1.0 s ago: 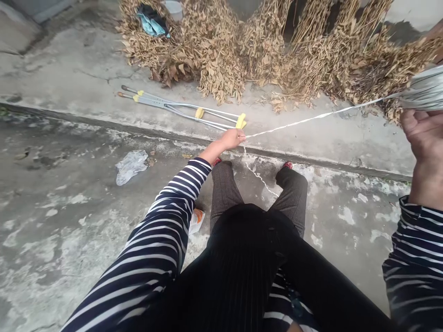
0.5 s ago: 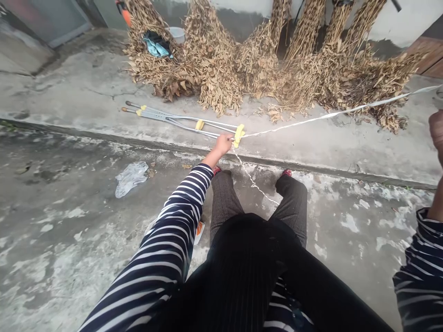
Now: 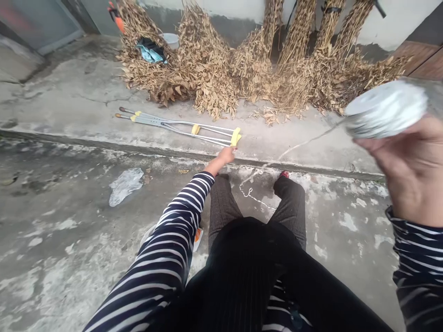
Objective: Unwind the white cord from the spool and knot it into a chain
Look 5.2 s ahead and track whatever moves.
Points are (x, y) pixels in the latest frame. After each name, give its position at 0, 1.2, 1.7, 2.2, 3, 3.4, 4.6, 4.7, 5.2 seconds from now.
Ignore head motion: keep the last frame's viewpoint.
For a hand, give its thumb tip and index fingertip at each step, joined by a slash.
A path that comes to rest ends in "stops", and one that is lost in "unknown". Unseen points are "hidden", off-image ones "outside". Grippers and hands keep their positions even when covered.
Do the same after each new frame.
spool of white cord: (385, 111) (332, 124) (365, 118) (407, 110) (314, 131) (321, 133) (330, 144) (324, 146) (308, 153)
knotted length of white cord: (248, 180) (263, 177) (205, 147) (198, 122) (279, 178) (265, 177) (256, 188) (252, 188) (262, 190)
left hand: (236, 155)/(239, 149) (265, 175)/(266, 180) (208, 142)/(206, 144) (191, 98)/(196, 104) (302, 144)/(301, 151) (273, 170)/(271, 174) (267, 154)/(271, 147) (279, 153)/(284, 144) (300, 152)/(302, 145)
right hand: (363, 132)/(365, 99) (338, 134)/(338, 120) unknown

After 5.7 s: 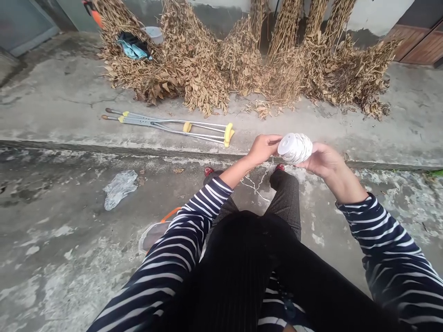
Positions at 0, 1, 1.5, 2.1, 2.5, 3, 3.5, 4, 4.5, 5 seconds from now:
spool of white cord: (295, 148) (282, 169) (279, 171) (286, 161) (286, 154) (281, 145) (286, 131) (274, 146) (270, 178) (273, 178)
knotted length of white cord: (256, 185) (258, 170) (252, 173) (253, 185) (254, 186) (257, 184) (264, 172) (259, 177) (244, 178) (243, 186)
left hand: (286, 142)/(288, 142) (270, 144)/(272, 143) (269, 151)/(270, 151) (271, 162)/(275, 149) (271, 157)/(275, 157) (265, 159)/(267, 163) (265, 175)/(266, 177) (265, 170)/(264, 175) (252, 153)/(248, 159) (254, 160)/(253, 159)
right hand: (304, 152)/(295, 143) (291, 175)/(281, 151) (287, 177)/(276, 162) (292, 164)/(286, 147) (294, 158)/(284, 143) (289, 147)/(282, 133) (284, 138)/(288, 122) (280, 155)/(269, 146) (278, 183)/(265, 173) (278, 184)/(272, 167)

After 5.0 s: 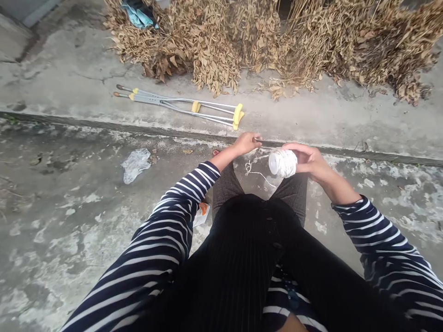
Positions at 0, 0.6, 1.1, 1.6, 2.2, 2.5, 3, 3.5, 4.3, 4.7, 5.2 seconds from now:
spool of white cord: (283, 163) (287, 142) (285, 139) (290, 133) (351, 84) outside (325, 85) (312, 105) (290, 122) (277, 144) (274, 160)
knotted length of white cord: (251, 170) (259, 172) (255, 171) (257, 171) (261, 170) (222, 151) (266, 154) (278, 157) (273, 159) (247, 171) (258, 179)
left hand: (263, 144)/(263, 143) (280, 148)/(284, 142) (277, 139)/(280, 140) (284, 134)/(280, 141) (259, 175)/(256, 180) (224, 130)/(222, 136) (296, 126)/(297, 111) (296, 122)/(292, 131) (266, 156)/(267, 161) (260, 146)/(259, 153) (272, 146)/(264, 150)
right hand: (287, 169)/(282, 151) (295, 146)/(286, 132) (294, 142)/(285, 130) (299, 136)/(290, 123) (353, 91)/(359, 85) outside (336, 94)/(330, 67) (320, 110)/(313, 88) (288, 131)/(289, 113) (284, 151)/(272, 139) (280, 168)/(272, 144)

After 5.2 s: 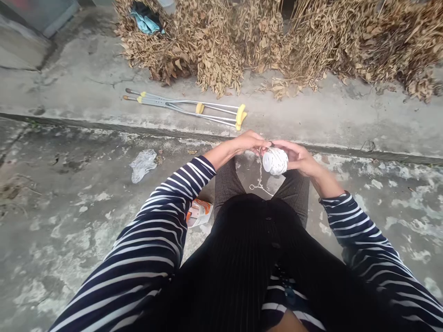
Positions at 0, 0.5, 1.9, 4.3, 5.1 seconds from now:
spool of white cord: (275, 160) (289, 141) (299, 127) (427, 2) (288, 124)
knotted length of white cord: (260, 179) (260, 175) (269, 169) (241, 152) (261, 167)
left hand: (273, 146)/(266, 151) (272, 149)/(271, 153) (268, 170)/(266, 175) (235, 127)/(237, 116) (271, 148)/(271, 154)
right hand: (280, 168)/(272, 145) (295, 150)/(290, 129) (298, 132)/(302, 119) (368, 65)/outside (291, 128)/(292, 111)

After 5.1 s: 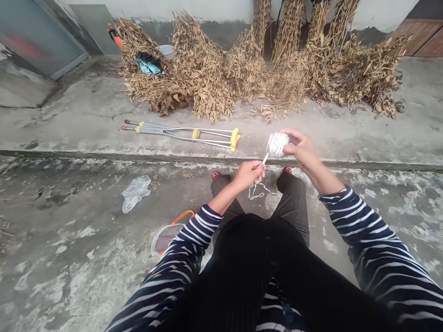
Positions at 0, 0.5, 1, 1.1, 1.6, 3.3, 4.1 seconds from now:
spool of white cord: (278, 145) (273, 156) (270, 176) (269, 175) (278, 154) (370, 91) (288, 158)
knotted length of white cord: (258, 185) (254, 183) (253, 184) (249, 185) (261, 190) (243, 188) (260, 195)
left hand: (265, 167)/(265, 172) (259, 172)/(257, 178) (263, 160)/(257, 165) (265, 160)/(260, 165) (269, 175)/(268, 177) (243, 153)/(248, 145) (282, 168)/(278, 172)
right hand: (281, 148)/(280, 133) (277, 163)/(272, 149) (277, 180)/(269, 166) (276, 182)/(272, 164) (283, 159)/(279, 142) (371, 110)/(385, 78) (294, 164)/(293, 152)

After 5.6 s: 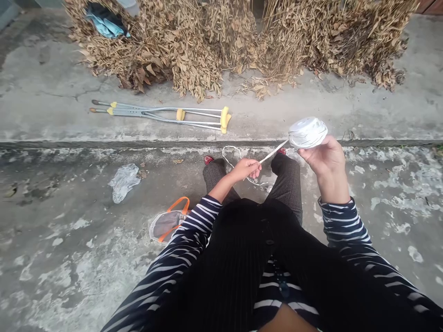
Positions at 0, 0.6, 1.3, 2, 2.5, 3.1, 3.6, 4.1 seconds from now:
spool of white cord: (307, 133) (283, 136) (283, 137) (271, 151) (270, 155) (277, 136) (271, 153) (268, 163)
knotted length of white cord: (254, 179) (249, 178) (255, 178) (241, 171) (245, 176) (255, 181) (240, 170) (244, 177)
left hand: (262, 164)/(259, 171) (273, 148)/(272, 130) (263, 163)/(264, 168) (256, 146)/(252, 150) (264, 145)/(260, 152) (265, 168)/(261, 175) (259, 144)/(253, 153) (269, 143)/(261, 153)
right hand: (313, 140)/(314, 124) (290, 144)/(285, 125) (284, 142)/(285, 126) (275, 159)/(265, 145) (274, 164)/(273, 139) (279, 144)/(285, 127) (277, 160)/(269, 146) (274, 169)/(268, 145)

